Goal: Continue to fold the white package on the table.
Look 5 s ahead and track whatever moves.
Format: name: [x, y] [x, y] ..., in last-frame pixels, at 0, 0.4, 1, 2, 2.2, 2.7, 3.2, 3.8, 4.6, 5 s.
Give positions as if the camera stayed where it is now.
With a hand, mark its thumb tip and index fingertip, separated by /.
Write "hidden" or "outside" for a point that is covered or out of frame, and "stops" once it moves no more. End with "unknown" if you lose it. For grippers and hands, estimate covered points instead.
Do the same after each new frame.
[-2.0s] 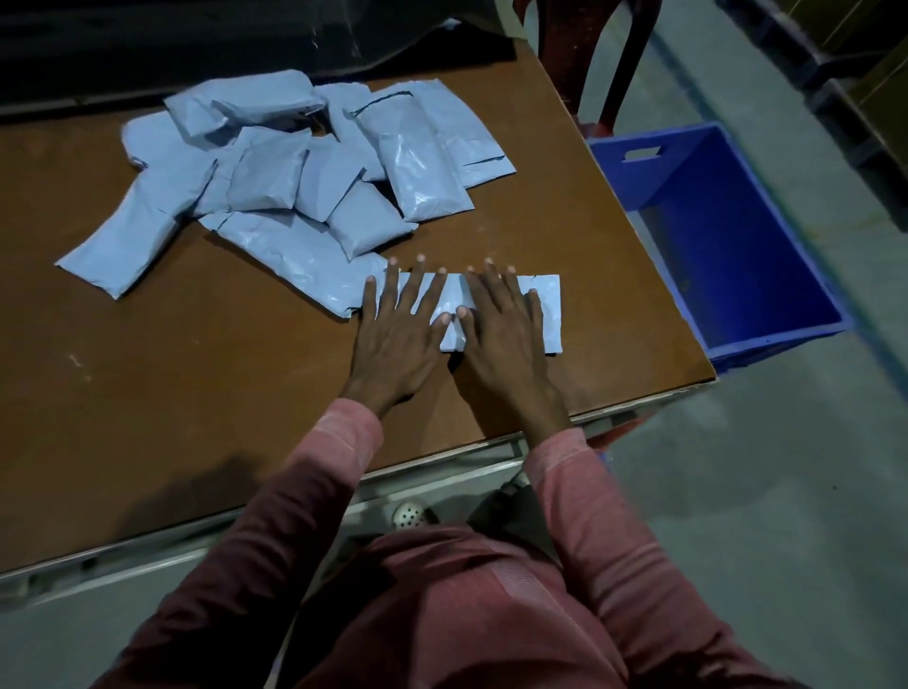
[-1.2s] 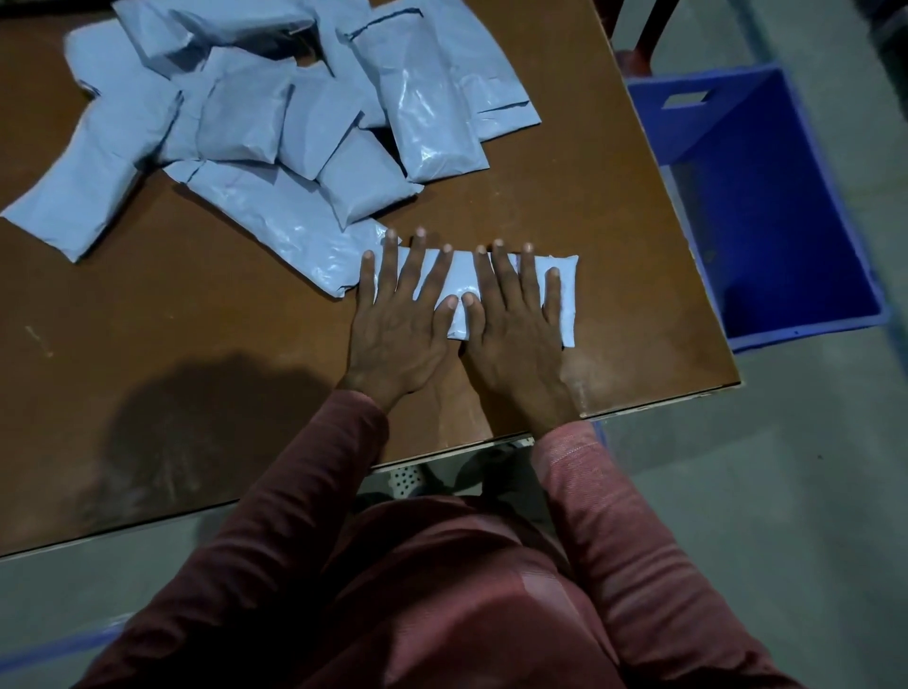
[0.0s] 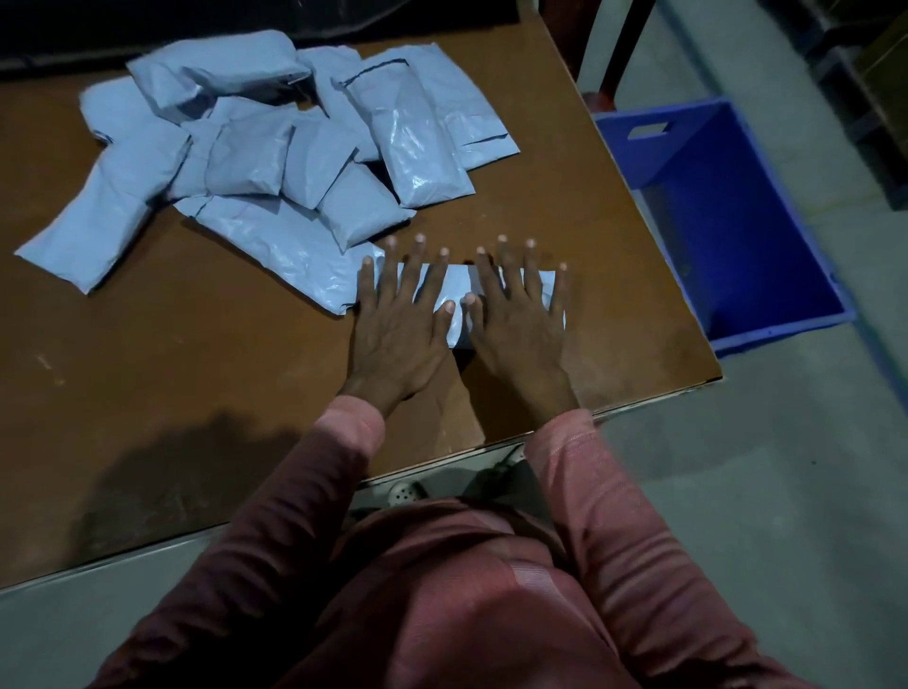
left hand: [448, 299]/[437, 249] [455, 299]/[448, 256] [457, 298]/[454, 256] [451, 283]/[449, 246] [453, 282]/[450, 247] [427, 305]/[421, 261] [471, 369]/[467, 325] [487, 331]/[480, 299] [397, 365]/[379, 342] [400, 364]/[380, 339]
right hand: [477, 294]/[491, 252] [481, 294]/[493, 253] [478, 292]/[479, 257] [478, 279]/[477, 244] [476, 279]/[475, 245] [460, 354]/[453, 320] [507, 352]/[506, 326] [525, 311]/[527, 288] [436, 354]/[421, 299] [411, 337]/[390, 300]

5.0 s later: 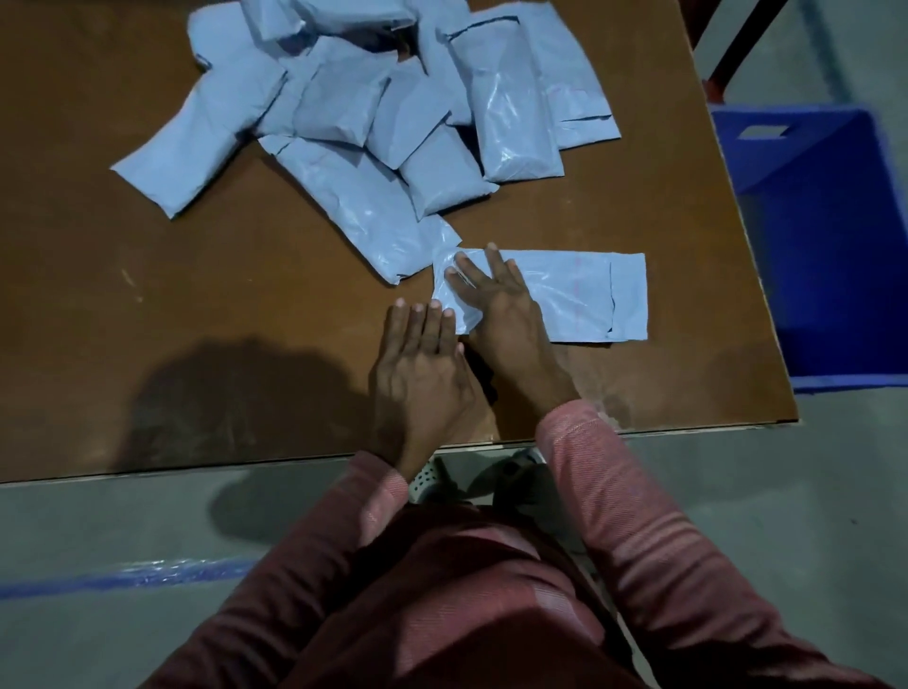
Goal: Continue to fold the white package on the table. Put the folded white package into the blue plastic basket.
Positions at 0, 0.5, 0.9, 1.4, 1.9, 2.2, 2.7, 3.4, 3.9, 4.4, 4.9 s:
white plastic mailer package: [541, 296] [532, 299] [530, 297] [532, 296] [532, 302] [571, 254] [826, 171] [768, 201] [711, 235] [711, 245] [709, 222]
left hand: [456, 342]/[438, 313] [517, 295]/[495, 238] [518, 299]/[515, 246] [521, 302]/[519, 250] [493, 310]/[483, 273] [527, 233]/[527, 204] [777, 105]/[785, 84] [758, 149]/[760, 162] [715, 201]/[718, 206] [710, 199]/[710, 200] [709, 181]/[711, 178]
right hand: [470, 316]/[455, 275] [571, 298]/[584, 255] [554, 299]/[577, 257] [550, 298]/[571, 257] [545, 309]/[561, 241] [619, 266]/[647, 265] [891, 208]/[888, 211] [787, 235]/[780, 236] [720, 248]/[714, 260] [753, 220]/[716, 221] [732, 208]/[702, 212]

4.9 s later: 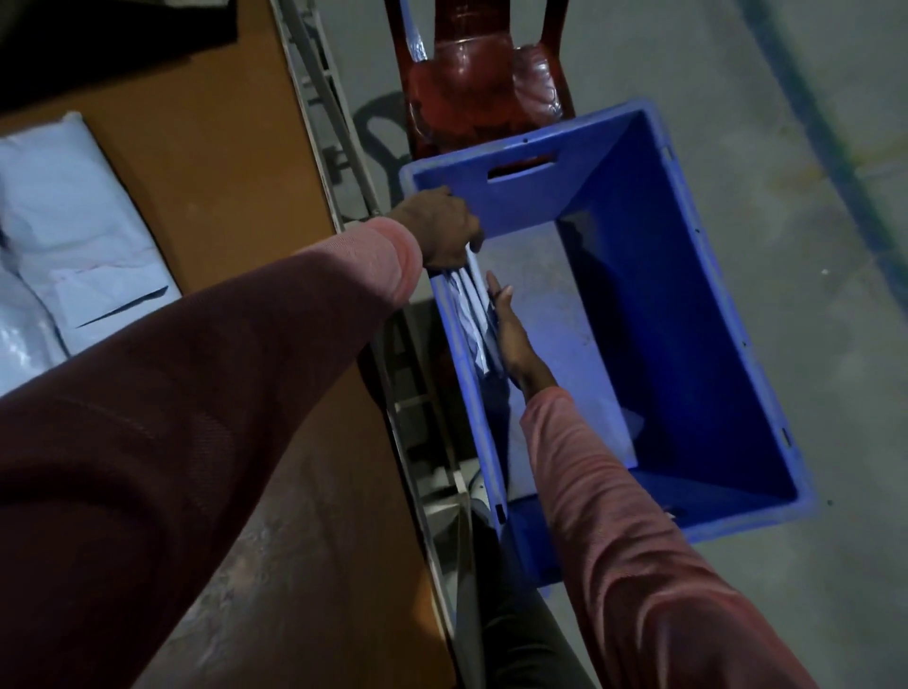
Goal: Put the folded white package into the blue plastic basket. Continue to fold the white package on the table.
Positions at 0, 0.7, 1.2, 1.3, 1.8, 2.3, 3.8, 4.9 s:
white plastic mailer package: [482, 301] [436, 378] hidden hidden hidden hidden hidden hidden
left hand: [457, 255]/[471, 241] [363, 384]/[370, 329] outside outside outside outside outside outside
right hand: [500, 283]/[484, 279] [488, 361]/[471, 323] outside outside outside outside [13, 660]/[20, 584] outside

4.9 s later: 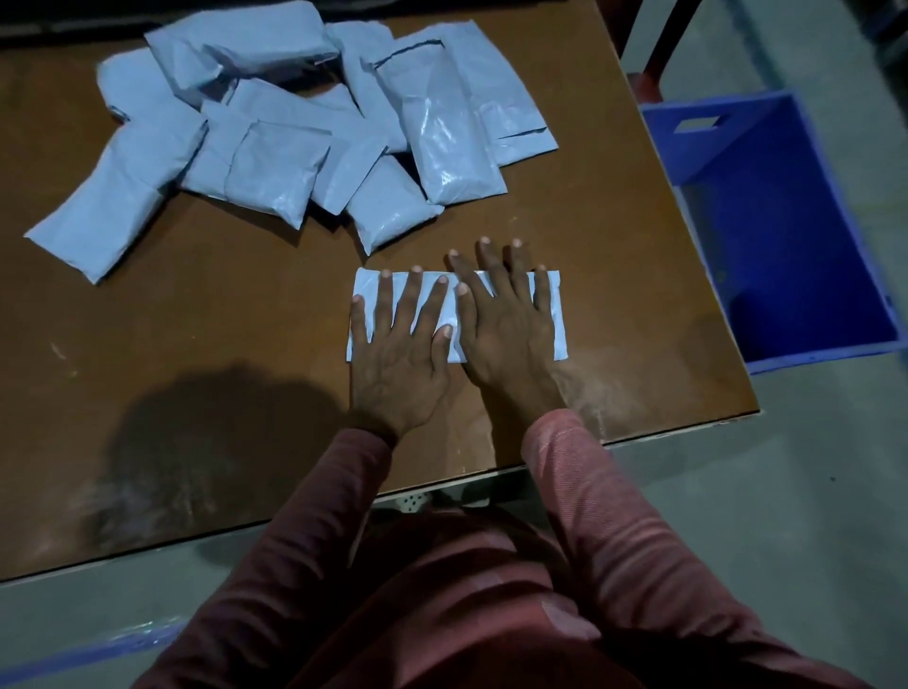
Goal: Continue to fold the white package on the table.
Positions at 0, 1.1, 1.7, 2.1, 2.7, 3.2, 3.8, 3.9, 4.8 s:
left hand: [440, 328]/[434, 280] [436, 289]/[416, 244] [437, 291]/[419, 246] [487, 280]/[474, 238] [482, 280]/[470, 236] [480, 282]/[468, 242] [482, 323]/[475, 273] [483, 335]/[477, 287] [483, 338]/[479, 293]
right hand: [472, 289]/[465, 252] [472, 266]/[486, 227] [476, 256]/[506, 211] [540, 221]/[559, 190] [551, 239]/[541, 218] [507, 287]/[520, 246] [512, 331]/[521, 294] [511, 332]/[521, 295] [500, 330]/[509, 279]

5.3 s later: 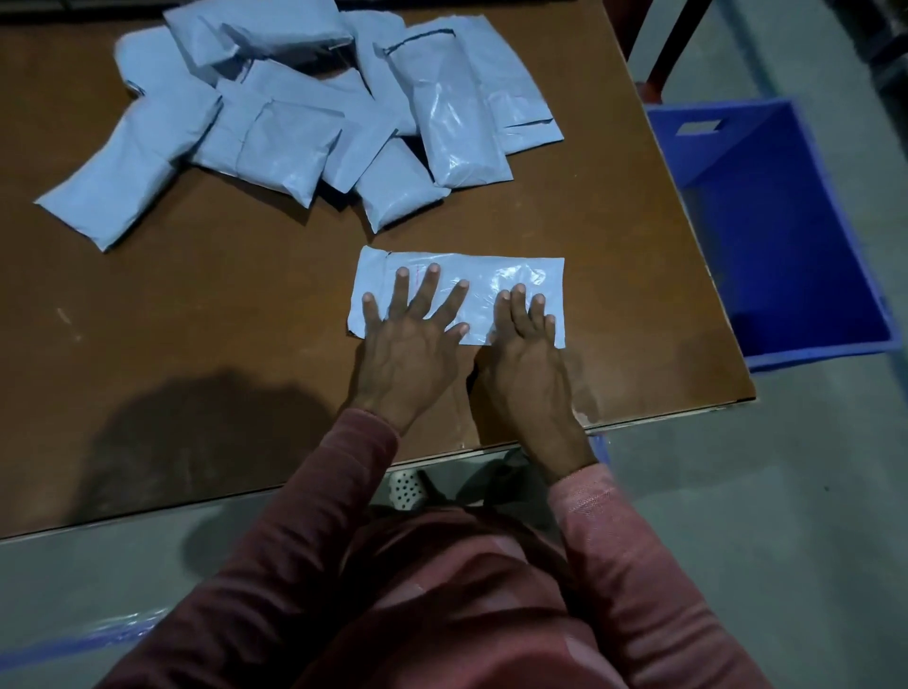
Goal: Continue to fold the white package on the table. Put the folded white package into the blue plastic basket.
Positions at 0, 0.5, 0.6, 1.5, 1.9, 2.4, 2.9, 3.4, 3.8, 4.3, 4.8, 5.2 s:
glossy white mailer package: [457, 298] [460, 296] [460, 298] [453, 292] [453, 294] [455, 297] [457, 301] [452, 302] [486, 272] [726, 146] [776, 160] [725, 199]
left hand: [458, 324]/[458, 284] [398, 339]/[392, 300] [397, 347]/[391, 305] [438, 312]/[450, 263] [449, 316]/[453, 267] [453, 312]/[451, 258] [451, 293]/[449, 249] [431, 315]/[428, 246] [453, 272]/[456, 241] [717, 78]/[728, 57] [762, 97]/[785, 98] [719, 145]/[724, 158]
right hand: [494, 348]/[508, 307] [465, 353]/[450, 316] [456, 358]/[441, 318] [493, 305]/[507, 268] [494, 312]/[502, 264] [477, 284]/[484, 242] [474, 284]/[478, 246] [486, 314]/[501, 239] [541, 274]/[554, 253] [807, 157]/[813, 150] [832, 181]/[830, 175] [762, 222]/[760, 227]

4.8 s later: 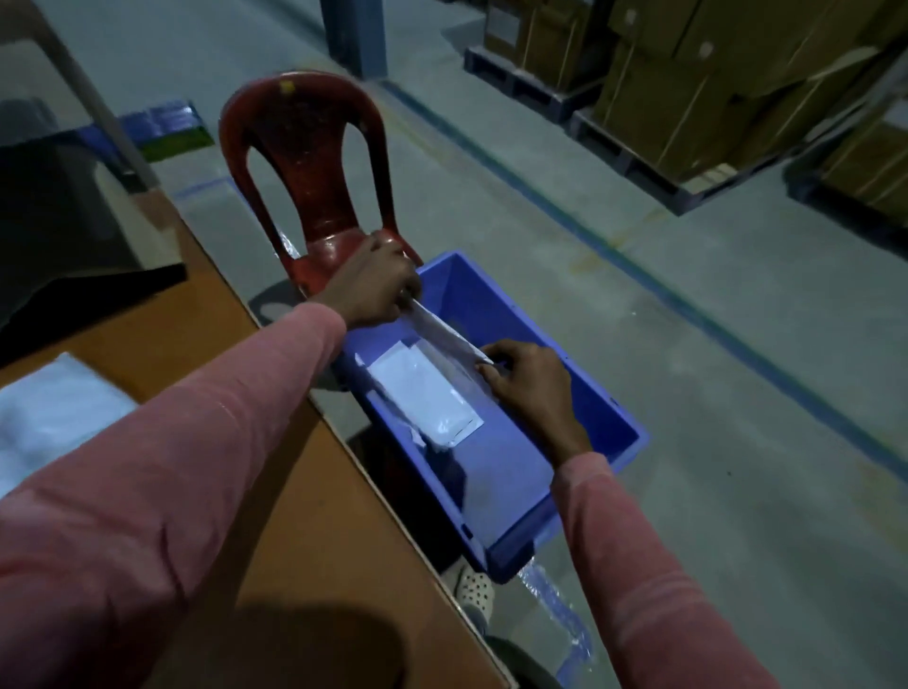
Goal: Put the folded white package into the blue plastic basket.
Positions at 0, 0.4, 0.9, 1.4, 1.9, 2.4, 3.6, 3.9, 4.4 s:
white plastic mailer package: [426, 395] [426, 395] [426, 395] [430, 390] [413, 395] [413, 393] [406, 390] [391, 393] hidden
glossy white mailer package: [447, 337] [452, 353] [467, 351] [480, 362] [430, 379] [418, 392] [414, 385] [406, 380] [406, 380]
left hand: [387, 310]/[409, 300] [411, 322]/[423, 328] [428, 335]/[431, 326] [423, 401]/[452, 389] [401, 389]/[401, 373] [414, 371]/[422, 343] [404, 407]/[413, 385] [392, 442]/[380, 404] outside
right hand: [481, 366]/[481, 353] [480, 378]/[483, 379] [496, 378]/[495, 373] [508, 385]/[506, 381] [462, 407]/[459, 403] [421, 420]/[429, 403] [460, 426]/[451, 397] [407, 425]/[400, 404] outside/[78, 662]

